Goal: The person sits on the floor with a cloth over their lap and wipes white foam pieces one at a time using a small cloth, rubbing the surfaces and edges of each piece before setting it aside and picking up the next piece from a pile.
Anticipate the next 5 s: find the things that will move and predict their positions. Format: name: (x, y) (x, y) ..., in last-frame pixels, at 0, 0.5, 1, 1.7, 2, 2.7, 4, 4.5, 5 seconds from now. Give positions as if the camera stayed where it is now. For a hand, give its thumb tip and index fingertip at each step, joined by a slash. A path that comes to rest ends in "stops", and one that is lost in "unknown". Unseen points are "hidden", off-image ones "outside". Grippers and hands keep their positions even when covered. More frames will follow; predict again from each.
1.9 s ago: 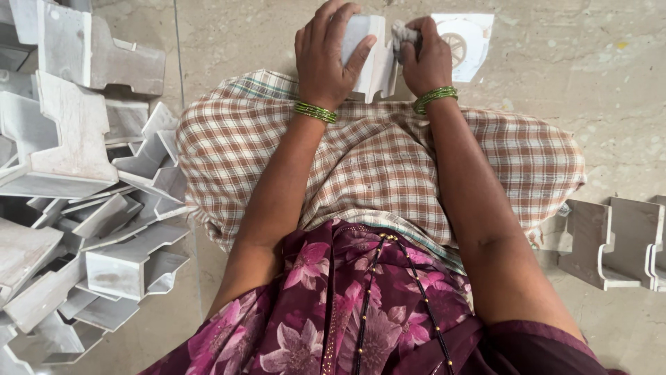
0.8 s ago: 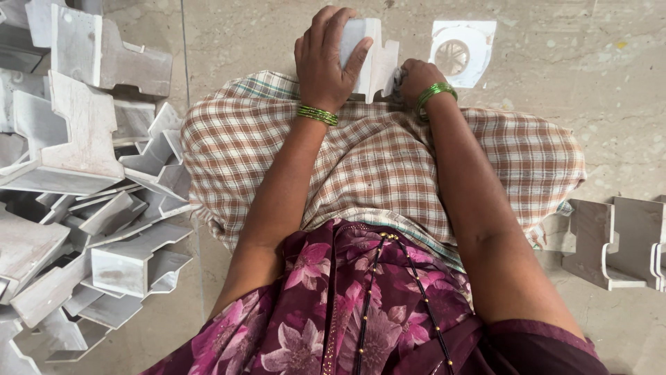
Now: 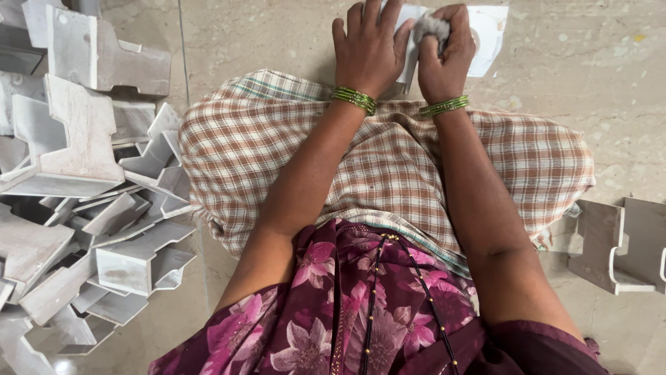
white U-shaped foam piece: (406, 44) (409, 40) (409, 42) (405, 33) (373, 27) (361, 27) (382, 72) (364, 34) (355, 36)
small grey wiping cloth: (430, 29) (436, 16) (437, 16) (429, 33) (397, 43) (377, 34) (445, 50) (389, 53) (410, 40)
left hand: (410, 24)/outside (406, 15)/outside (406, 13)/outside (398, 10)/outside (359, 3)/outside (343, 5)/outside (372, 111)/(368, 16) (363, 29)/(325, 27) (355, 25)/(312, 33)
right hand: (433, 37)/(435, 24) (432, 23)/(436, 12) (432, 25)/(435, 14) (423, 46)/(424, 30) (400, 56)/(400, 40) (394, 68)/(385, 38) (450, 57)/(455, 37) (396, 73)/(393, 43) (429, 52)/(418, 38)

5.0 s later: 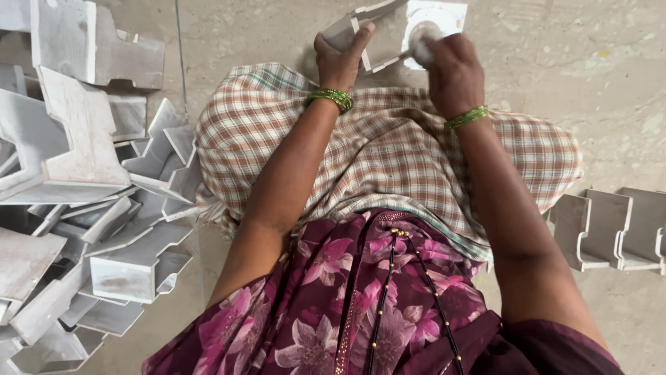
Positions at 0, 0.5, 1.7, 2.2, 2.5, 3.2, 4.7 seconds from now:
white U-shaped foam piece: (366, 37) (380, 35) (390, 42) (394, 44) (389, 42) (390, 19) (394, 28)
small grey wiping cloth: (421, 46) (452, 25) (441, 14) (469, 16) (450, 17) (472, 9) (466, 7)
left hand: (372, 28)/(319, 30) (379, 28)/(330, 21) (393, 50)/(337, 15) (394, 50)/(336, 14) (391, 48)/(335, 15) (352, 19)/(341, 21) (358, 25)/(372, 33)
right hand: (439, 59)/(430, 44) (459, 37)/(453, 17) (462, 26)/(456, 4) (476, 26)/(472, 9) (470, 27)/(468, 10) (475, 13)/outside (471, 7)/outside

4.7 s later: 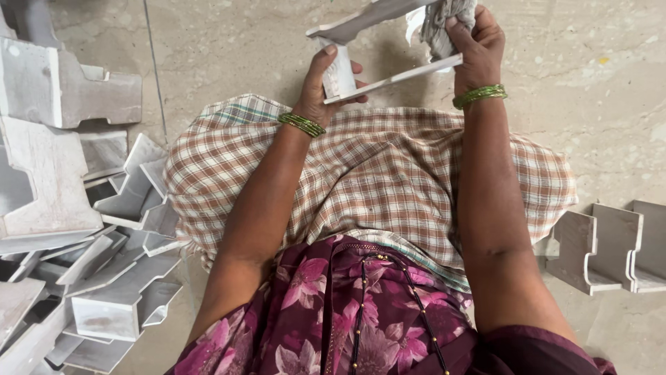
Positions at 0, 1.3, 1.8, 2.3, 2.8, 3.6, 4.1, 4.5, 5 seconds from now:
white U-shaped foam piece: (369, 50) (356, 57) (361, 59) (364, 59) (369, 58) (351, 50) (376, 47) (394, 52) (408, 85)
small grey wiping cloth: (445, 23) (405, 47) (415, 42) (433, 36) (449, 29) (370, 72) (473, 34) hidden hidden
left hand: (329, 51)/(349, 54) (321, 48)/(352, 57) (331, 54)/(355, 59) (336, 54)/(360, 67) (342, 56)/(356, 62) (320, 46)/(357, 51) (362, 58)/(314, 26) (392, 95)/(334, 27) (397, 125)/(366, 44)
right hand: (450, 23)/(454, 12) (408, 58)/(415, 28) (427, 58)/(441, 22) (431, 48)/(451, 8) (448, 34)/outside (389, 74)/(383, 58) (471, 32)/(497, 11) (403, 98)/(404, 88) (387, 96)/(403, 62)

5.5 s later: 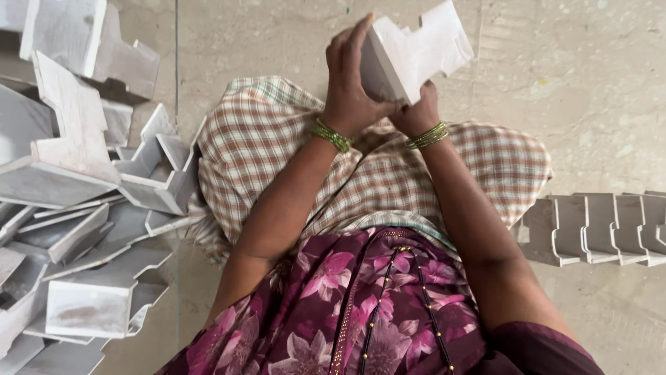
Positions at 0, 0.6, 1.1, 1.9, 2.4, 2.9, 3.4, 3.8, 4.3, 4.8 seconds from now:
white U-shaped foam piece: (411, 54) (410, 59) (405, 60) (377, 55) (388, 47) (389, 52) (381, 61) (389, 58) (394, 56) (414, 49)
small grey wiping cloth: hidden hidden hidden (384, 53) (370, 64) (375, 55) (384, 50) (410, 48) (414, 57) (444, 38)
left hand: (407, 97)/(367, 21) (400, 100)/(363, 26) (398, 95)/(358, 26) (383, 88)/(358, 23) (384, 85)/(359, 19) (383, 88)/(360, 22) (381, 94)/(358, 25) (382, 94)/(362, 23) (386, 93)/(366, 17) (378, 48)/(448, 33)
right hand: (388, 94)/(391, 74) (397, 100)/(408, 79) (391, 100)/(402, 97) (396, 70)/(393, 54) (383, 71)/(381, 56) (386, 67)/(386, 51) (394, 57)/(393, 48) (420, 44)/(419, 41) (427, 53)/(425, 51) (456, 34)/(461, 27)

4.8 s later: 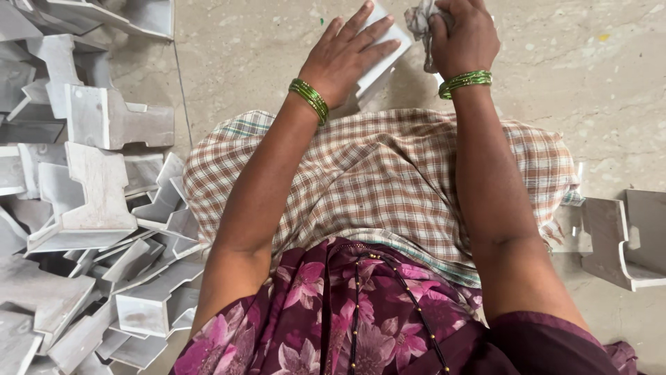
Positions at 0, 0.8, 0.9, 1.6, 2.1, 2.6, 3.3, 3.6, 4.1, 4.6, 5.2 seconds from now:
white U-shaped foam piece: (383, 52) (368, 43) (382, 35) (367, 67) (372, 59) (374, 51) (365, 48) (366, 48) (362, 53) stops
small grey wiping cloth: (424, 27) (369, 54) (352, 57) (375, 27) (385, 46) (392, 38) (381, 36) (382, 38) (379, 43) stops
left hand: (351, 56)/(410, 29) (389, 81)/(347, 29) (382, 73)/(346, 23) (388, 97)/(338, 52) (389, 91)/(327, 51) (383, 130)/(374, 129) (332, 124)/(335, 128) (339, 142)/(341, 147) (353, 135)/(352, 140) (353, 134)/(348, 140) (359, 137)/(351, 143)
right hand: (438, 19)/(442, 9) (374, 56)/(369, 51) (357, 66)/(359, 67) (381, 33)/(379, 24) (384, 69)/(390, 47) (390, 67)/(395, 38) (385, 63)/(388, 29) (384, 62)/(386, 39) (383, 74)/(384, 39) stops

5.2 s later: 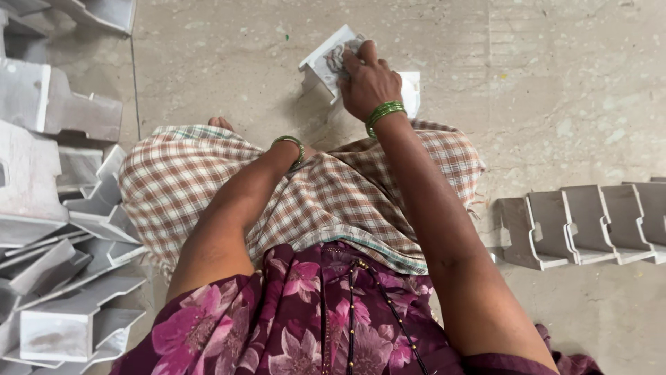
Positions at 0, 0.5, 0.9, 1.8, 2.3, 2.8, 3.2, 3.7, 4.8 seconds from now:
white U-shaped foam piece: (328, 66) (332, 67) (339, 66) (347, 70) (353, 69) (352, 71) (345, 65) (320, 80) (326, 79)
small grey wiping cloth: (342, 56) (347, 56) (350, 54) (354, 70) (352, 84) (425, 79) (389, 75) (349, 89) (354, 113)
left hand: (316, 146)/(308, 153) (326, 147)/(314, 153) (335, 138)/(320, 117) (354, 105)/(355, 103) (355, 107)/(354, 109) (353, 107)/(349, 101) (336, 90)/(316, 57) (337, 71)/(332, 56) (340, 67)/(336, 53)
right hand: (344, 83)/(345, 54) (347, 81)/(349, 54) (347, 72)/(351, 57) (364, 79)/(359, 75) (362, 94)/(357, 92) (432, 70)/(429, 64) (394, 74)/(392, 67) (356, 94)/(360, 88) (355, 105)/(359, 102)

